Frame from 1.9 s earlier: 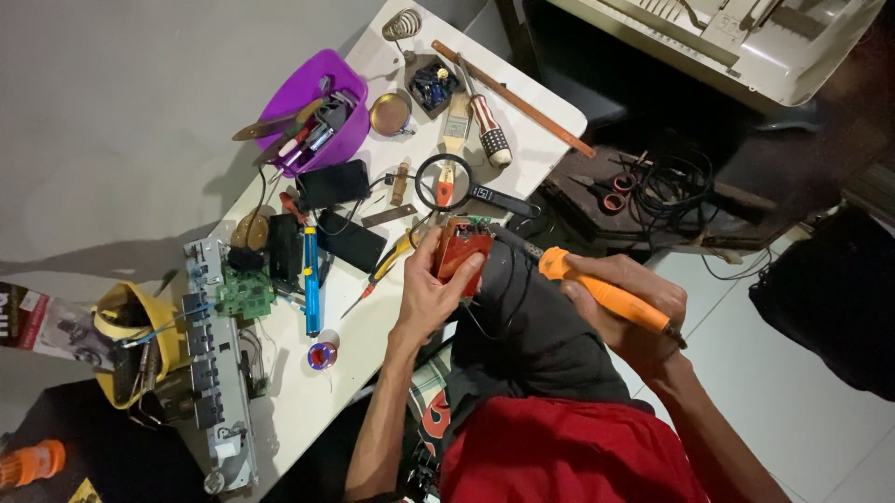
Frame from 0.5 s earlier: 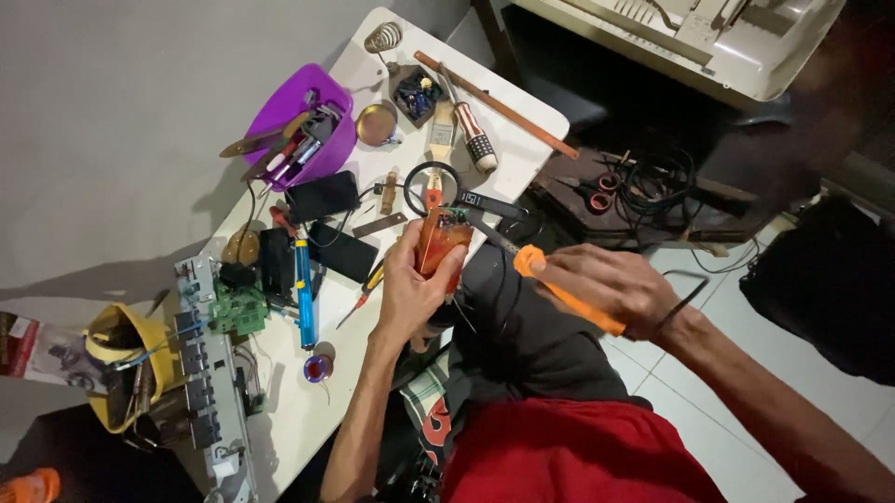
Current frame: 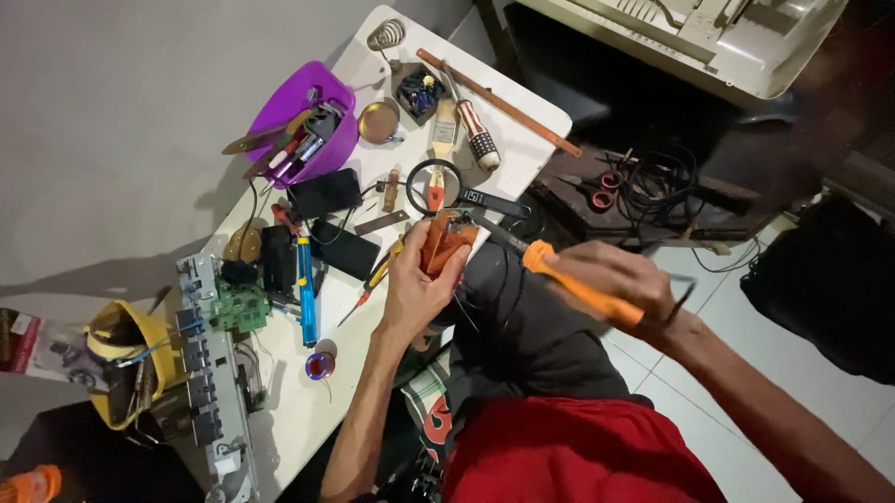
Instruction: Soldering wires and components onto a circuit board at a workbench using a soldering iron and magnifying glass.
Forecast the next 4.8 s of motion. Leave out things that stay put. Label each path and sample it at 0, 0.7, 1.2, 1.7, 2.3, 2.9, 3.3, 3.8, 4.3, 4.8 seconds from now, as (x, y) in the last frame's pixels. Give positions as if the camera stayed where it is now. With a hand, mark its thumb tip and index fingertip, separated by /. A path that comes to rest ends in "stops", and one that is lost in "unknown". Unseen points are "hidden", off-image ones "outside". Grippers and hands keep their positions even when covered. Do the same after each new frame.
orange soldering iron: (557, 270) (617, 250) (651, 239) (626, 247) (636, 238) (652, 227) (647, 216) (636, 202) (633, 199) (627, 200)
circuit board with red casing: (447, 246) (438, 251) (452, 244) (484, 225) (510, 186) (520, 155) (519, 161) (518, 165) stops
left hand: (470, 251)/(449, 225) (455, 241)/(447, 232) (465, 239)/(461, 223) (504, 221)/(494, 198) (530, 179)/(528, 159) (530, 150)/(528, 127) (530, 159)/(524, 133) (535, 166)/(524, 137) (538, 168)/(522, 133) (533, 169)/(514, 134)
right hand: (554, 278)/(544, 256) (619, 257)/(621, 240) (655, 252)/(662, 221) (617, 259)/(629, 230) (632, 250)/(643, 222) (638, 241)/(659, 210) (636, 233)/(659, 197) (623, 214)/(640, 180) (617, 211)/(633, 178) (620, 214)/(627, 179)

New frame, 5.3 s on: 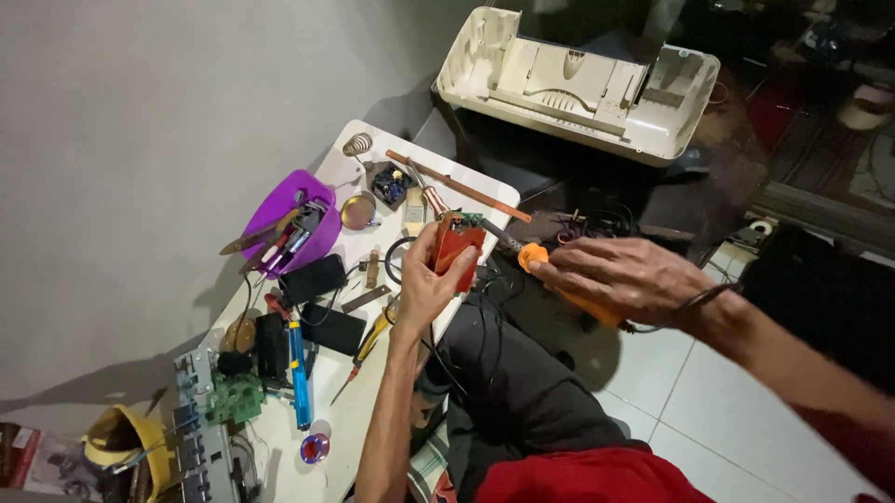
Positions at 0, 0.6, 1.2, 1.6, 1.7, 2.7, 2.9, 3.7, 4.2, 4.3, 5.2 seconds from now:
orange soldering iron: (540, 263) (531, 267) (524, 271) (528, 278) (520, 283) (539, 268) (546, 276) (522, 298) (516, 298) (516, 298) (514, 305)
circuit board with red casing: (457, 249) (444, 252) (433, 260) (429, 261) (427, 262) (424, 284) (426, 294) stops
left hand: (484, 252)/(467, 232) (459, 251)/(448, 241) (456, 260)/(440, 238) (447, 266)/(435, 240) (444, 267)/(433, 244) (436, 276)/(423, 261) (435, 287)/(425, 275) (440, 289)/(432, 274) (437, 289)/(428, 272) (437, 289)/(427, 273) (444, 294)/(425, 276)
right hand: (563, 283)/(548, 275) (556, 295)/(531, 280) (542, 293)/(522, 283) (540, 292)/(526, 267) (544, 303)/(518, 291) (542, 279)/(536, 253) (545, 287)/(541, 265) (520, 302)/(521, 278) (517, 305)/(510, 284) (516, 304)/(509, 285) (523, 322)/(508, 307)

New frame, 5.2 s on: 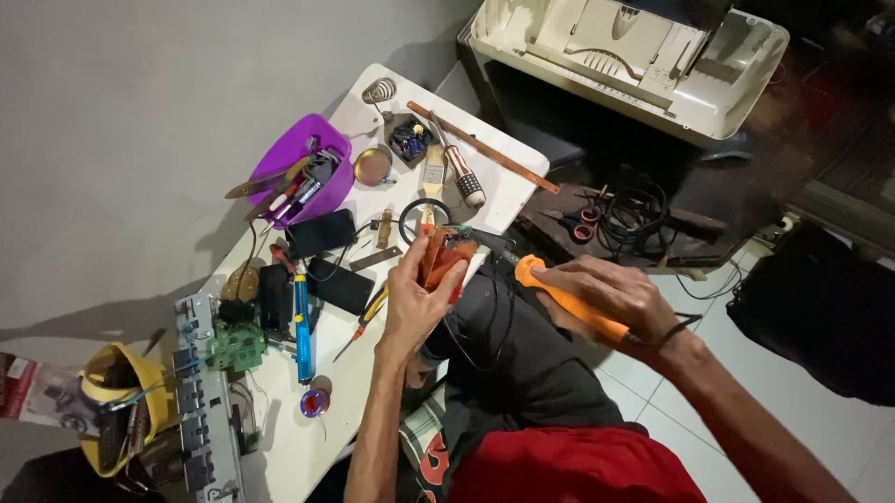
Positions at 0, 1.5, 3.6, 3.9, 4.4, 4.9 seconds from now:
orange soldering iron: (543, 281) (547, 258) (605, 232) (603, 240) (597, 266) (595, 288)
circuit board with red casing: (447, 260) (430, 251) (61, 108) (115, 155) (347, 275) (383, 291)
left hand: (464, 262)/(445, 240) (452, 255)/(431, 238) (86, 82)/(39, 52) (132, 140)/(91, 91) (364, 268)/(364, 248) (376, 283)/(378, 274)
right hand: (549, 300)/(537, 283) (558, 264)/(548, 242) (632, 212)/(622, 213) (587, 237)/(588, 246) (596, 271)/(591, 246) (604, 294)/(592, 272)

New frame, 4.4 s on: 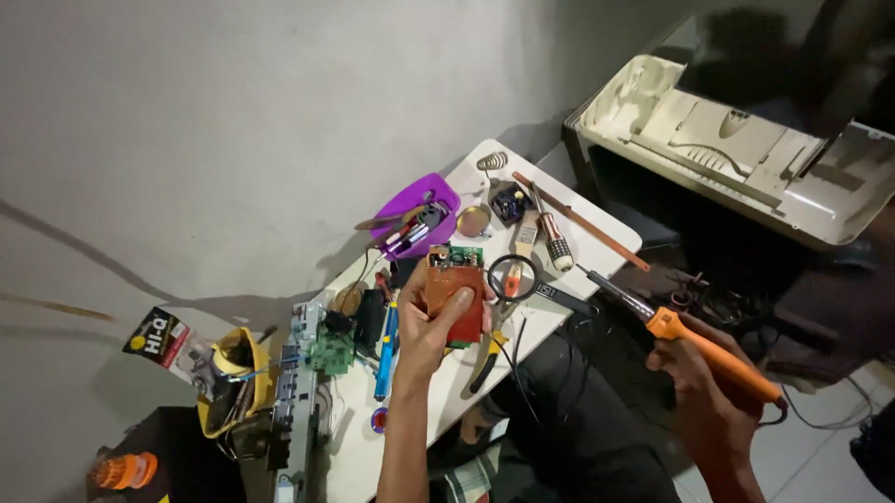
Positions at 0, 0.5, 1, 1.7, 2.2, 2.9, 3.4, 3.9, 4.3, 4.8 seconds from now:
orange soldering iron: (681, 334) (677, 356) (684, 368) (678, 374) (649, 381) (637, 373) (626, 370) (618, 372) (638, 362) (664, 345)
circuit board with red casing: (456, 293) (476, 317) (479, 345) (485, 344) (505, 331) (508, 336) (500, 339) (501, 344) (496, 346) (479, 369)
left hand: (472, 290)/(472, 275) (471, 310)/(475, 301) (467, 345)/(472, 341) (470, 333)/(482, 340) (520, 326)/(514, 311) (524, 333)/(515, 317) (514, 335)/(511, 322) (515, 340)/(512, 327) (510, 342)/(507, 330) (488, 360)/(487, 351)
right hand: (679, 337)/(677, 315) (686, 362)/(676, 341) (692, 376)/(687, 358) (688, 374)/(685, 360) (636, 393)/(656, 362) (626, 385)/(643, 358) (616, 380)/(630, 354) (606, 385)/(619, 356) (647, 373)/(643, 354) (686, 352)/(668, 334)

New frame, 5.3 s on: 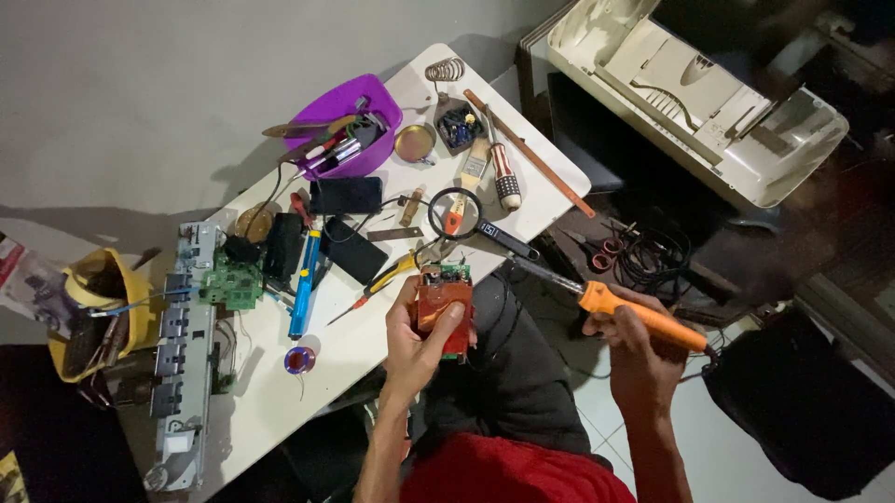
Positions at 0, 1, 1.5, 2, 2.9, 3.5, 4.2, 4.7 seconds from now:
orange soldering iron: (610, 303) (486, 271) (266, 219) (254, 211) (260, 209) (393, 210) (543, 261) (545, 279)
circuit board with red casing: (445, 310) (414, 322) (342, 336) (346, 332) (344, 334) (342, 329) (393, 282) (419, 275)
left hand: (459, 304)/(451, 288) (431, 314)/(420, 306) (345, 327)/(340, 316) (348, 323)/(344, 305) (346, 323)/(341, 310) (339, 317)/(342, 312) (408, 280)/(396, 268) (434, 279)/(419, 253)
right hand: (620, 311)/(617, 296) (491, 275)/(475, 261) (263, 222)/(271, 211) (247, 215)/(255, 206) (248, 213)/(270, 211) (406, 203)/(395, 201) (559, 263)/(551, 250) (555, 289)/(556, 272)

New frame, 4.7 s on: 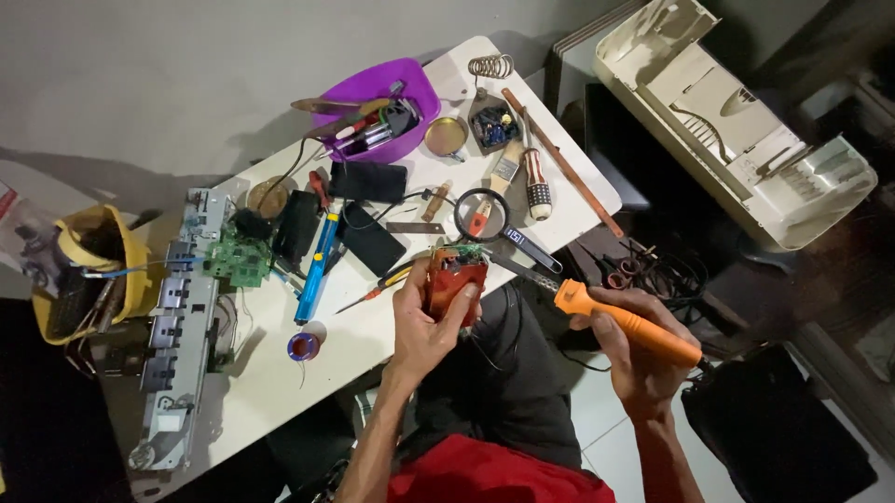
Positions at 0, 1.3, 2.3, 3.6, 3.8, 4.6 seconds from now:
orange soldering iron: (589, 305) (577, 309) (590, 294) (583, 293) (639, 297) (598, 332)
circuit board with red casing: (456, 284) (454, 283) (467, 283) (459, 274) (454, 280) (474, 293)
left hand: (473, 290)/(458, 260) (471, 290)/(457, 265) (481, 289)/(464, 282) (484, 273)/(461, 266) (471, 274)/(462, 264) (493, 294)/(484, 271)
right hand: (599, 317)/(601, 298) (583, 319)/(588, 298) (596, 294)/(592, 287) (604, 296)/(584, 299) (668, 312)/(647, 291) (604, 339)/(611, 322)

